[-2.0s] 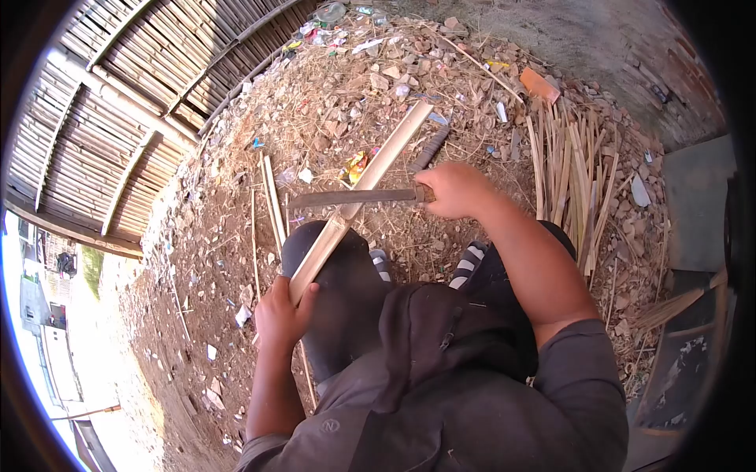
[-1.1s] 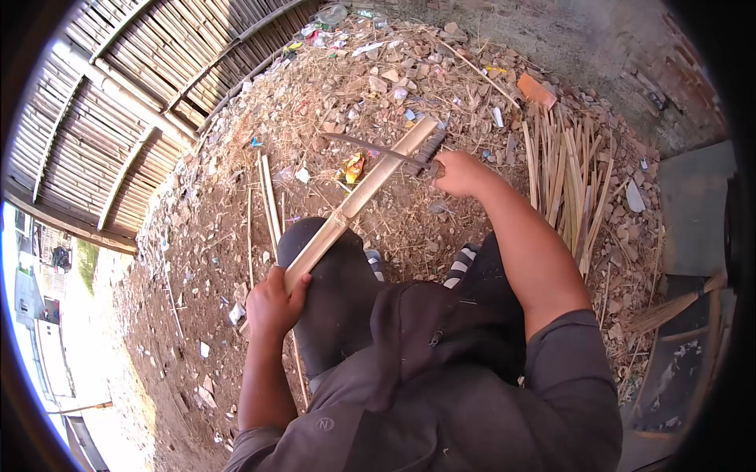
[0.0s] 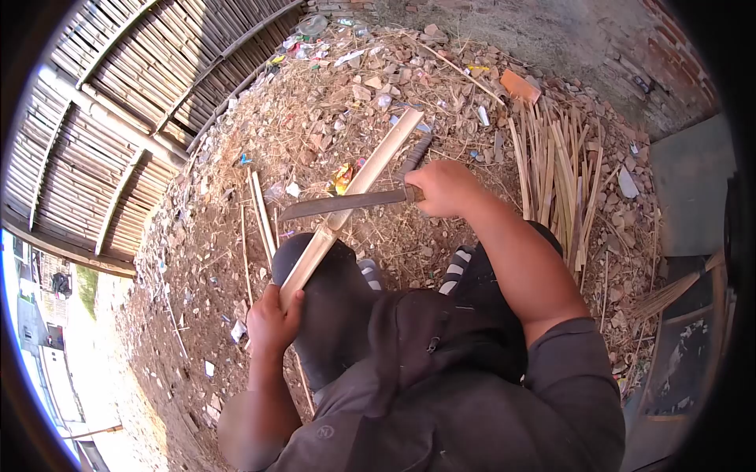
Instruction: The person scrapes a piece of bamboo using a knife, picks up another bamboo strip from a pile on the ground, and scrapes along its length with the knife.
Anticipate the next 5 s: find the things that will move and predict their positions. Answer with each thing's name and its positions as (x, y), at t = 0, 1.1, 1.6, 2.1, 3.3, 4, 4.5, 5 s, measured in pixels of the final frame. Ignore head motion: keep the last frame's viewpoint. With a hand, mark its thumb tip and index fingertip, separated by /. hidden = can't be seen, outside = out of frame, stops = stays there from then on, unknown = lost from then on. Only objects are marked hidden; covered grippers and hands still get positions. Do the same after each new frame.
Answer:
long-bladed knife: (359, 201) (351, 205) (352, 182) (371, 162) (421, 120) (351, 166) (354, 172) (340, 212)
wide split bamboo piece: (337, 219) (336, 230) (331, 230) (337, 235) (328, 218) (327, 224) (332, 230) (339, 227)
left hand: (299, 292)/(280, 301) (305, 306)/(285, 316) (299, 298)/(284, 309) stops
right hand: (425, 203)/(421, 188) (411, 214)/(410, 201) (405, 206)/(410, 194) (424, 190)/(427, 182) (451, 160)/(459, 152) (396, 204)/(403, 191) (407, 202)/(407, 192) (408, 219)/(402, 203)

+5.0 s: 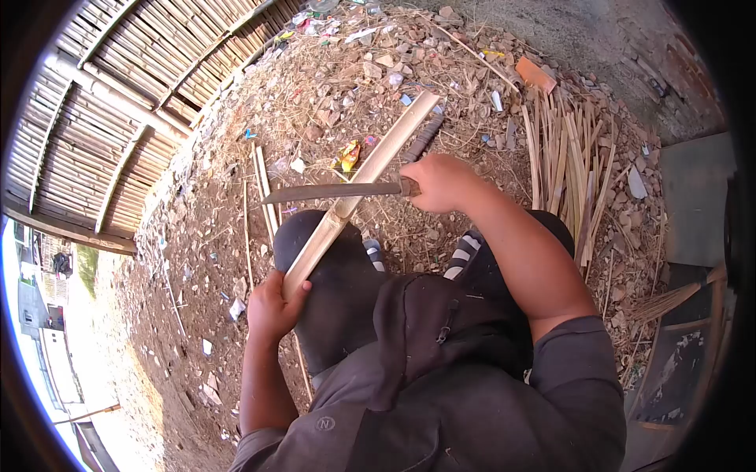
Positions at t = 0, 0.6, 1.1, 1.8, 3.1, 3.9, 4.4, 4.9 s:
long-bladed knife: (348, 190) (402, 122) (391, 127) (406, 120) (365, 139) (365, 133) (359, 148) (352, 165)
right hand: (419, 201)/(414, 184) (444, 159)/(446, 151) (450, 162)/(450, 153) (455, 158)/(457, 152) (422, 177)/(423, 165) (421, 177)/(421, 166) (416, 183)/(419, 172) (413, 194)/(413, 176)

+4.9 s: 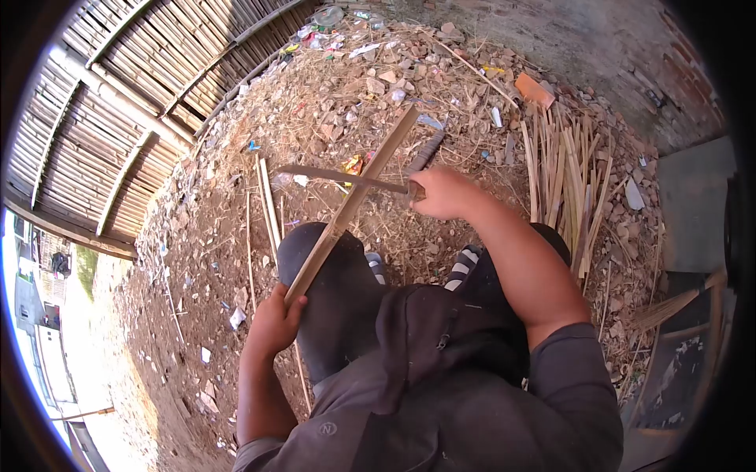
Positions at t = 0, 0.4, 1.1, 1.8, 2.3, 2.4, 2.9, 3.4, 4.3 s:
long-bladed knife: (357, 179) (383, 133) (353, 208) (372, 149) (386, 136) (389, 135) (385, 134) (386, 131) (375, 145)
right hand: (415, 208)/(416, 191) (425, 185)/(427, 173) (418, 217)/(415, 199) (424, 189)/(426, 177) (425, 181)/(428, 165) (428, 180)/(432, 163) (426, 183)/(429, 168) (429, 180)/(431, 168) (426, 185)/(425, 174)

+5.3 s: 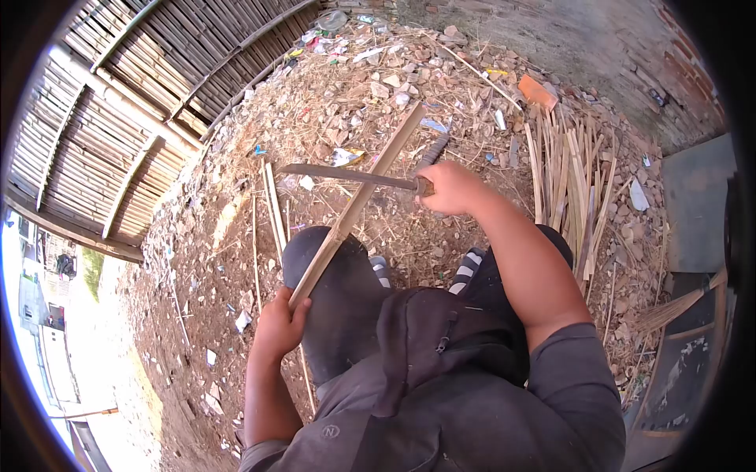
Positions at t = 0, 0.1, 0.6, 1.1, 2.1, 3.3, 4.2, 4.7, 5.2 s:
long-bladed knife: (364, 177) (379, 147) (371, 158) (362, 180) (354, 205) (363, 182) (353, 212) (352, 221) (369, 180)
right hand: (423, 200)/(421, 188) (430, 186)/(431, 176) (425, 194)/(422, 178) (421, 203)/(421, 189) (419, 215)/(415, 199) (422, 205)/(418, 189) (419, 217)/(420, 201) (421, 222)/(418, 204) (428, 209)/(431, 192)

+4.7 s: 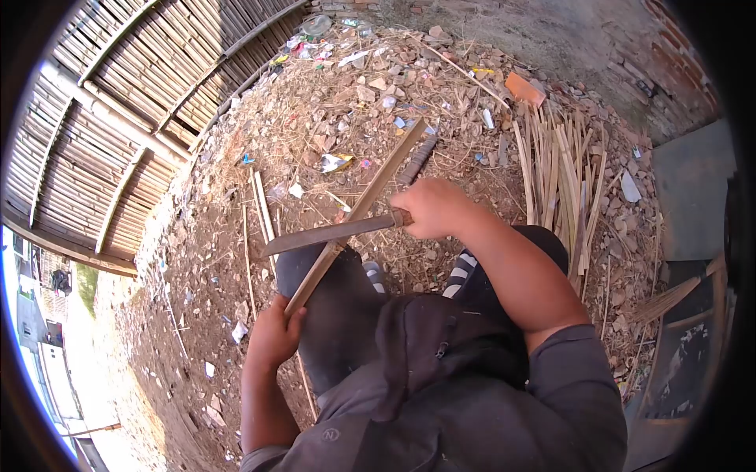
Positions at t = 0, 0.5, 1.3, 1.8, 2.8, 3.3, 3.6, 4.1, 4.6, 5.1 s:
long-bladed knife: (343, 230) (357, 188) (423, 104) (458, 55) (578, 252) (584, 269) (583, 268) (563, 269) (566, 278) (571, 281)
wide split bamboo piece: (350, 222) (348, 225) (276, 230) stops
thin bamboo stick: hidden hidden hidden hidden hidden (559, 177) (559, 171) (541, 216) (530, 238) (532, 242)
left hand: (301, 309)/(289, 305) (299, 313)/(289, 311) (253, 323)/(230, 317) (310, 356)/(305, 353) (373, 312)/(369, 310) (361, 320)/(358, 319) (357, 319)/(355, 318) (351, 322)/(349, 321) (349, 322)/(347, 322) (344, 326)/(344, 326)
right hand: (412, 227)/(408, 210) (419, 215)/(421, 197) (437, 159)/(450, 163) (473, 125)/(486, 121) (562, 301)/(566, 300) (571, 307)/(578, 302) (577, 307)/(584, 300) (561, 307)/(564, 301) (554, 316)/(564, 310) (561, 319)/(567, 312)

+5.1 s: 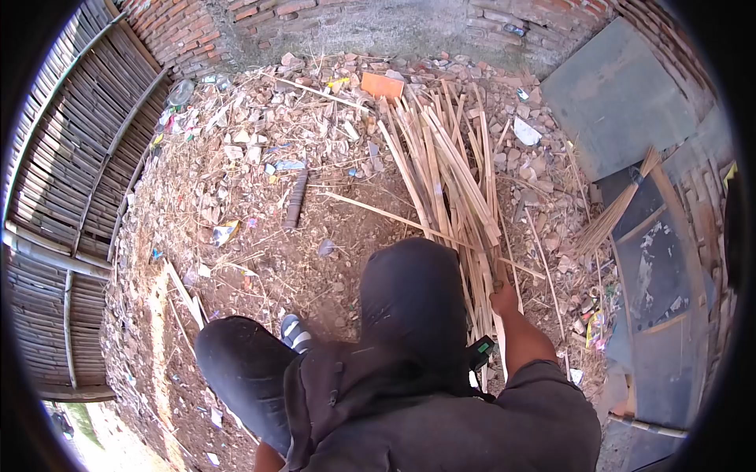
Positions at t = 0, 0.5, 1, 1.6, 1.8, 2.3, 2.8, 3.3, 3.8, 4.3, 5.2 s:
long-bladed knife: (489, 254) (576, 221) (647, 162) hidden outside hidden (353, 35) (242, 121) (253, 124) (189, 287) (220, 280)
long bamboo strip: (500, 330) (580, 252) (648, 219) (689, 167) (656, 92) hidden (396, 120) (218, 187) (195, 264) (171, 183) (239, 184)
thin bamboo stick: (435, 232) (505, 219) (537, 226) (597, 214) (577, 155) (528, 208) hidden hidden hidden hidden hidden
left hand: (288, 382)/(289, 382) (273, 385)/(275, 384) (225, 386)/(228, 386) (213, 370)/(216, 368) (212, 374)/(215, 372) (182, 373)/(181, 370) (205, 336)/(196, 317) (81, 321)/(47, 312) (135, 328)/(128, 330) (211, 316)/(199, 319) (255, 294)/(243, 296)
right hand: (493, 293)/(499, 283) (579, 269)/(585, 258) (647, 240)/(656, 228) (693, 165)/(697, 147) (662, 77)/(663, 57) unknown

